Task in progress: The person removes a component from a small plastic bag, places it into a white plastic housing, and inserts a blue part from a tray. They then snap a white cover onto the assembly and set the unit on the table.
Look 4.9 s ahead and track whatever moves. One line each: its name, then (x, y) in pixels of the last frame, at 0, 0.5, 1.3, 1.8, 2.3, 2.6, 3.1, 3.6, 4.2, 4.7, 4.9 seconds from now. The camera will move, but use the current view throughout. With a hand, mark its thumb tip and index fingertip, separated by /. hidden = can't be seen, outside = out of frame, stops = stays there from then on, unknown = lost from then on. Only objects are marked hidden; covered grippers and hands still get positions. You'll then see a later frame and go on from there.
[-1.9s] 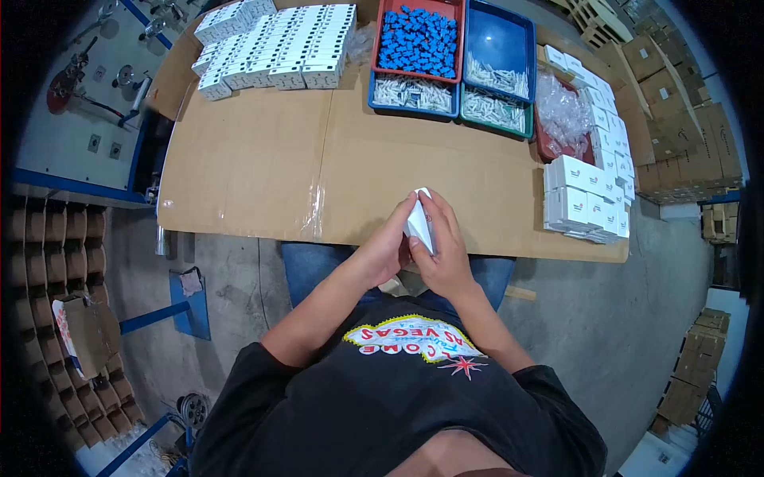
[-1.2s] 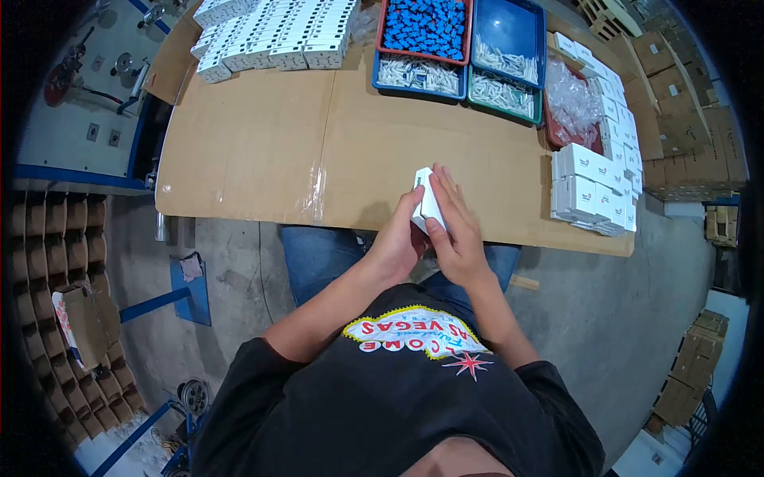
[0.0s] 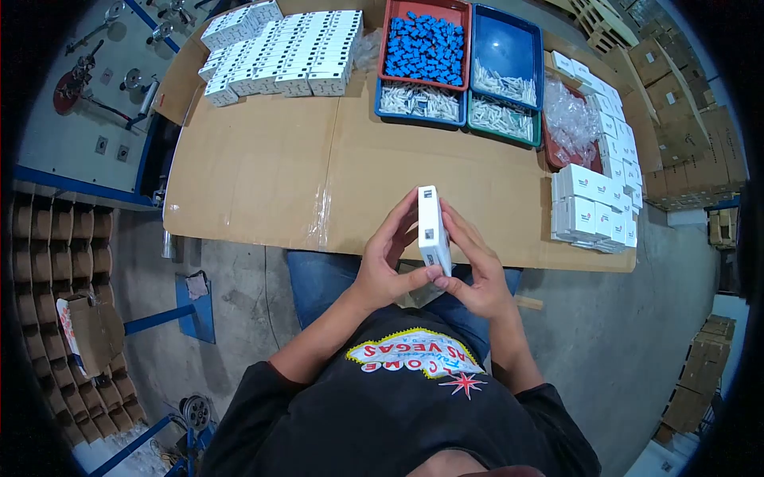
white plastic housing base: (430, 229) (425, 220) (419, 230) (436, 218) (415, 223) (416, 221) (421, 218) (425, 222) (426, 222) (441, 217) (442, 217)
white square cover: (442, 231) (439, 222) (433, 229) (446, 215) (426, 224) (425, 222) (432, 220) (435, 221) (437, 223) (448, 218) (447, 218)
left hand: (439, 274)/(415, 190) (424, 236)/(420, 197) (414, 219)/(437, 222) (426, 230)/(433, 212) (406, 210)/(434, 218) (411, 211)/(433, 219) (413, 210)/(437, 225) (414, 211)/(437, 223) (417, 209)/(437, 214) (455, 254)/(428, 186) (456, 255)/(430, 185)
right hand: (432, 284)/(442, 215) (431, 262)/(443, 214) (421, 267)/(435, 208) (449, 246)/(452, 208) (427, 257)/(434, 223) (426, 255)/(434, 222) (431, 244)/(439, 210) (446, 241)/(440, 210) (460, 222)/(449, 201) (459, 223)/(451, 197) (451, 233)/(447, 200)

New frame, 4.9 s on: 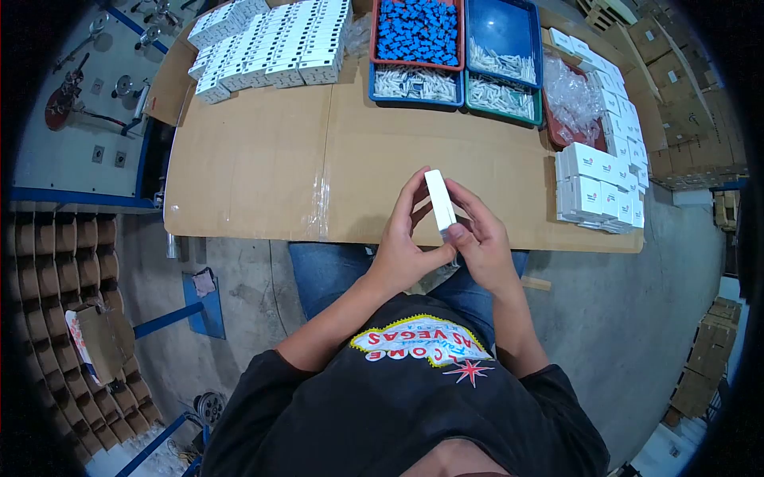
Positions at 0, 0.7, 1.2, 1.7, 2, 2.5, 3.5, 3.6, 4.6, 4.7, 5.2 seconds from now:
white plastic housing base: (441, 203) (449, 223) (435, 206) (432, 210) (435, 211) (434, 206) (441, 208) (439, 206) (450, 222) (451, 221) (447, 213)
white square cover: (446, 203) (458, 224) (442, 210) (445, 216) (450, 211) (448, 206) (450, 210) (449, 208) (459, 223) (461, 223) (460, 210)
left hand: (457, 242)/(426, 170) (451, 253)/(448, 181) (428, 197)/(455, 202) (426, 210)/(447, 204) (441, 221)/(429, 169) (455, 233)/(423, 162) (435, 199)/(458, 215) (435, 202)/(458, 214) (454, 231)/(442, 180) (460, 240)/(438, 174) (461, 256)/(429, 180)
right hand: (450, 219)/(446, 185) (460, 215)/(457, 179) (434, 237)/(443, 187) (445, 235)/(442, 194) (446, 256)/(453, 193) (462, 243)/(454, 197) (445, 231)/(454, 186) (446, 230)/(455, 185) (469, 226)/(465, 188) (467, 222)/(465, 186) (466, 231)/(458, 191)

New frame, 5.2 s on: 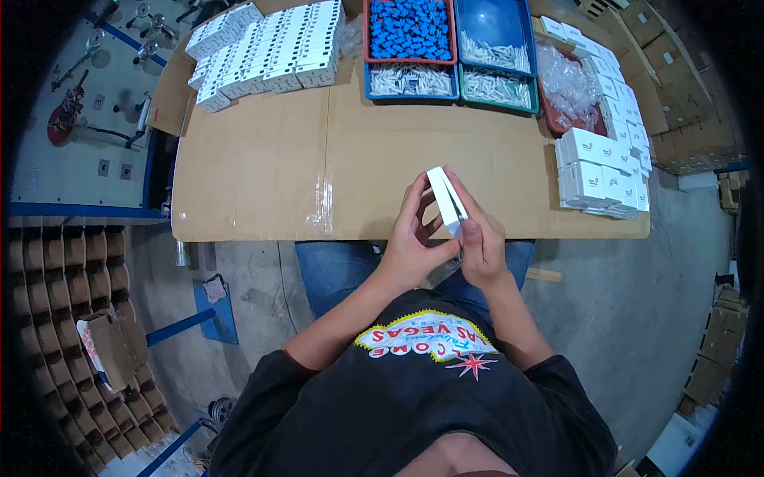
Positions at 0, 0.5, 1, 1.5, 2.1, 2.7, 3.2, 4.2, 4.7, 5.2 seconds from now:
white plastic housing base: (444, 202) (454, 206) (445, 202) (437, 197) (435, 192) (438, 208) (413, 191) (420, 177) stops
white square cover: (456, 198) (461, 204) (452, 205) (448, 201) (447, 192) (464, 192) (464, 176) stops
left hand: (461, 244)/(425, 171) (447, 233)/(441, 165) (432, 187)/(462, 199) (432, 193)/(449, 189) (448, 209)/(419, 161) (451, 227)/(420, 171) (400, 181)/(415, 165) (418, 201)/(396, 157) (438, 202)/(406, 155) (440, 201)/(405, 155)
right hand: (463, 218)/(453, 179) (452, 211)/(454, 173) (440, 224)/(451, 179) (442, 222)/(447, 175) (448, 220)/(447, 176) (493, 213)/(471, 187) (490, 182)/(467, 185) (473, 196)/(485, 180) (478, 193)/(487, 182) (587, 90)/(587, 91)

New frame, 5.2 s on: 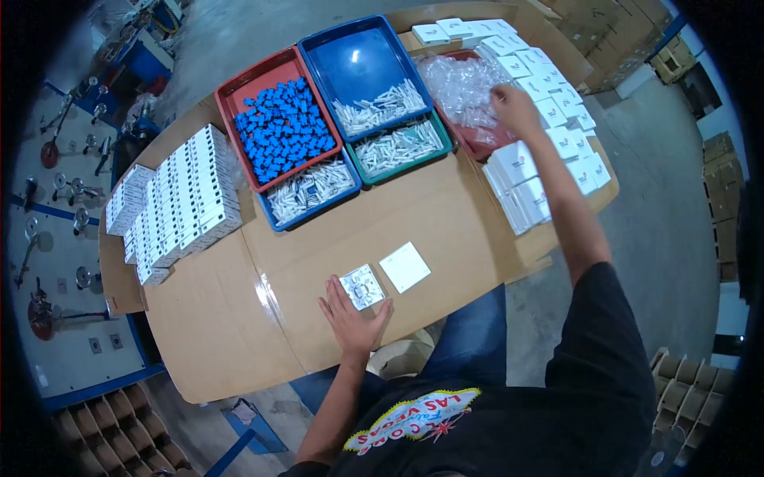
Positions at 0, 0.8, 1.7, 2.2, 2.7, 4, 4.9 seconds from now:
small clear plastic bag: hidden hidden (481, 113) (401, 335) (362, 340) (369, 331) (358, 338)
left hand: (389, 304)/(335, 279) (388, 303)/(337, 278) (377, 307)/(332, 287) (391, 317)/(392, 313) (334, 335)/(342, 330) (370, 346)/(365, 346) (358, 343)/(359, 323)
right hand: (493, 95)/(493, 94) (466, 57)/(467, 54) (487, 95)/(480, 90) (408, 320)/(397, 303) (380, 349)/(375, 342) (380, 330)/(378, 319) (379, 334)/(367, 322)

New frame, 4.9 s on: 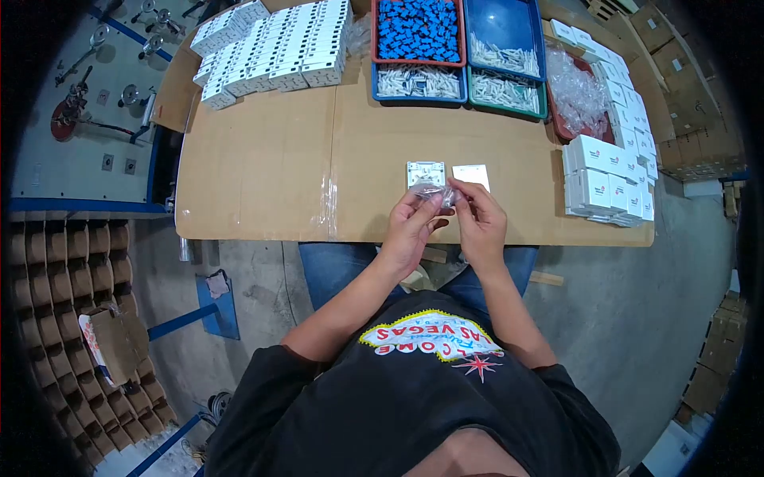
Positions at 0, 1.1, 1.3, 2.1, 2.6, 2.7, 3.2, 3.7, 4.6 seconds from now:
small clear plastic bag: (433, 194) (431, 200) (434, 203) (443, 212) (436, 200) (410, 187) (400, 183) stops
left hand: (434, 197)/(439, 184) (436, 206)/(432, 192) (437, 208)/(433, 186) (445, 233)/(452, 190) (437, 204)/(434, 186) (421, 190)/(416, 178) (412, 186)/(399, 172) stops
right hand: (454, 200)/(450, 183) (456, 210)/(446, 201) (459, 210)/(448, 204) (455, 212)/(454, 206) (463, 199)/(460, 196) (472, 186)/(470, 183) (510, 101)/(508, 98) (499, 91)/(497, 86) (509, 96)/(508, 93)

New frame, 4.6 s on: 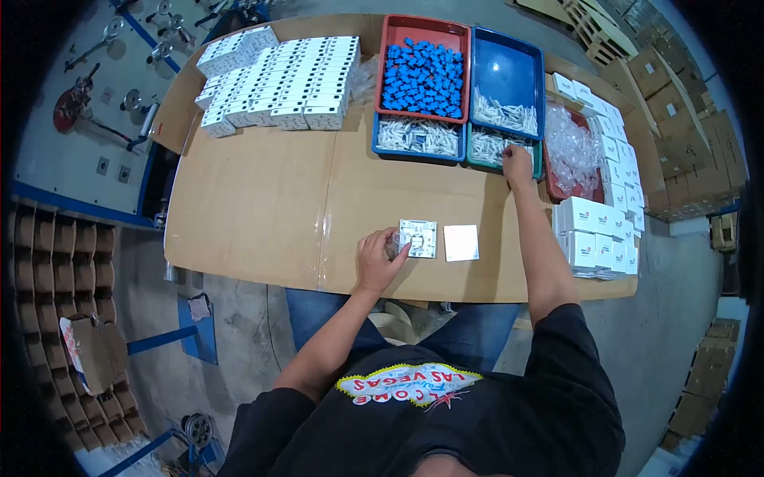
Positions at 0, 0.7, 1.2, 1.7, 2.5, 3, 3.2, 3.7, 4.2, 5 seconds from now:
small white sleeve-like part: (506, 151) (457, 200) (394, 236) hidden hidden hidden hidden hidden hidden hidden
small white sleeve-like part: hidden hidden hidden hidden (429, 186) (400, 236) (400, 236) hidden hidden hidden
right hand: (506, 154)/(505, 151) (462, 197)/(464, 193) (400, 237)/(399, 230) (419, 142)/(422, 139) (424, 190)/(426, 185) (406, 237)/(406, 234) (406, 234)/(407, 234) (461, 165)/(462, 164) (518, 113)/(517, 110) (520, 111)/(522, 108)

